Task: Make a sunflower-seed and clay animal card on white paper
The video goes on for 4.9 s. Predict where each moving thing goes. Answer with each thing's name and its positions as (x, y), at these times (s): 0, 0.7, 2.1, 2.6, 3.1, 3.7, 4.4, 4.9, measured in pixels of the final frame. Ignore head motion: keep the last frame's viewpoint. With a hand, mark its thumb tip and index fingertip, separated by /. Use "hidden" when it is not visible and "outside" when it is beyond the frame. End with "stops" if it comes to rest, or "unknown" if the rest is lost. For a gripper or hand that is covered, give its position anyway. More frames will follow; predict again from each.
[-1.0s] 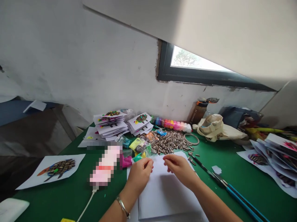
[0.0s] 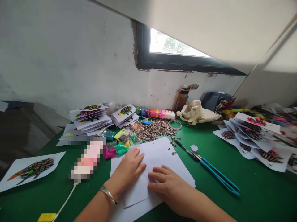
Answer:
white paper sheet: (148, 173) (153, 175) (153, 167) (150, 156) (152, 158) (154, 156) (155, 161) (157, 156)
left hand: (143, 164)/(145, 157) (144, 165)/(145, 157) (145, 158)/(145, 160) (140, 147)/(140, 149) (142, 149)/(141, 154) (142, 151)/(142, 154) (135, 143)/(141, 144) (145, 154)/(143, 147)
right hand: (155, 191)/(151, 193) (173, 158)/(167, 158) (163, 145)/(162, 134) (159, 152)/(154, 153) (163, 150)/(158, 150) (164, 147)/(159, 146) (168, 153)/(165, 150) (170, 140)/(164, 139)

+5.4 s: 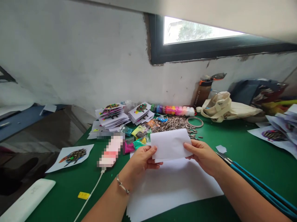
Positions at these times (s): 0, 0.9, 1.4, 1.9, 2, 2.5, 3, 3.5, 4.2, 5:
white paper sheet: (171, 145) (167, 143) (165, 139) (167, 138) (167, 137) (167, 139) (167, 138) stops
left hand: (158, 146)/(159, 152) (160, 147)/(158, 153) (162, 151)/(159, 152) (161, 151)/(159, 151) (161, 151)/(159, 151) (161, 149)/(157, 155) (159, 144)/(157, 152) (160, 146)/(157, 153) (153, 138)/(157, 146) (162, 149)/(158, 148)
right hand: (183, 144)/(180, 147) (184, 141)/(187, 150) (183, 141)/(188, 151) (185, 140)/(189, 150) (185, 140)/(190, 149) (185, 138)/(190, 148) (185, 138)/(187, 147) stops

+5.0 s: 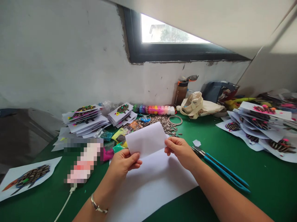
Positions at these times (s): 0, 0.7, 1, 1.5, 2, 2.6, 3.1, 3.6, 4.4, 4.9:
white paper sheet: (147, 140) (149, 139) (147, 138) (149, 143) (158, 153) (160, 163) (165, 174) (150, 158) (152, 165) (156, 168)
left hand: (142, 154)/(140, 153) (147, 153)/(144, 151) (146, 153)/(143, 151) (145, 154)/(143, 153) (150, 163)/(148, 163) (149, 169)/(148, 173) (151, 168)/(146, 175) (145, 157)/(144, 167) (147, 162)/(139, 174) (152, 167)/(142, 177)
right hand: (165, 140)/(166, 148) (162, 141)/(161, 152) (167, 138)/(164, 145) (167, 140)/(166, 148) (170, 138)/(167, 143) (174, 141)/(171, 140) (169, 165)/(176, 171) (157, 154)/(150, 160) (160, 152)/(166, 162) (160, 143)/(164, 151)

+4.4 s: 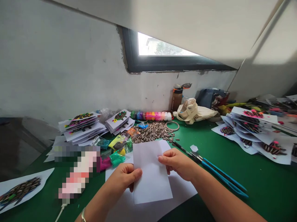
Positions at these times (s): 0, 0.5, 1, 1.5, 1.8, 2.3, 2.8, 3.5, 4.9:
white paper sheet: (151, 172) (153, 175) (152, 178) (150, 168) (146, 164) (143, 159) (146, 168) (153, 179) (150, 176)
left hand: (146, 169)/(138, 182) (150, 174)/(140, 186) (150, 174)/(141, 185) (147, 166)/(140, 178) (143, 163)/(137, 175) (136, 159)/(130, 171) (141, 164)/(135, 175) (151, 173)/(142, 183) (147, 172)/(146, 158)
right hand: (158, 158)/(164, 169) (158, 149)/(162, 158) (163, 142)/(166, 153) (156, 153)/(163, 164) (154, 157)/(163, 167) (152, 164)/(162, 174) (155, 160)/(160, 170) (157, 152)/(163, 160) (168, 172)/(174, 178)

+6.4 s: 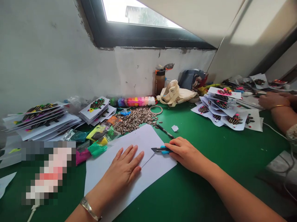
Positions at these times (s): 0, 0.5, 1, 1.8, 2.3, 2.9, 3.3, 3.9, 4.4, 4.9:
blue-handled cutter: (165, 150) (164, 149) (163, 152) (160, 157) (155, 162) (149, 167) (148, 172) (133, 195) (188, 131) (187, 138)
left hand: (140, 168)/(144, 154) (141, 168)/(145, 154) (142, 172)/(146, 155) (146, 179)/(147, 156) (146, 178)/(147, 156) (146, 179)/(147, 156) (145, 175)/(147, 155) (143, 167)/(145, 154) (143, 170)/(146, 154) (140, 170)/(143, 156)
right hand: (172, 152)/(164, 147) (169, 151)/(161, 147) (170, 153)/(162, 150) (168, 159)/(159, 154) (164, 162)/(156, 158) (159, 167)/(151, 164) (156, 173)/(149, 170) (144, 193)/(139, 188) (190, 135)/(188, 128) (156, 142)/(155, 141)

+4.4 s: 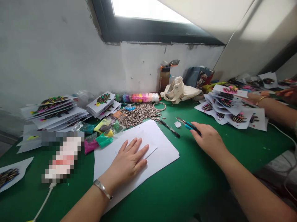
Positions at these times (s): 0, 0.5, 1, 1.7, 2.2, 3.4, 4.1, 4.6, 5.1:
white paper sheet: (142, 148) (142, 148) (131, 139) (136, 155) (131, 152) (129, 146) stops
blue-handled cutter: (190, 126) (189, 133) stops
black pen: (170, 129) (170, 129) (170, 129) (170, 129) (170, 129) (170, 129) (149, 134) (150, 138) (151, 134)
left hand: (146, 161)/(149, 147) (144, 161)/(146, 149) (137, 151)/(139, 146) (128, 143)/(120, 127) (121, 137)/(120, 135) (149, 166)/(149, 148) (132, 156)/(134, 144) (129, 158)/(129, 146) (129, 161)/(129, 148)
right hand: (192, 131)/(190, 124) (159, 136)/(158, 135) (146, 136)/(141, 128) (148, 131)/(142, 126) (138, 142)/(134, 139) (167, 125)/(164, 118) (140, 134)/(144, 132) (141, 140)/(138, 138) (142, 136)/(141, 139)

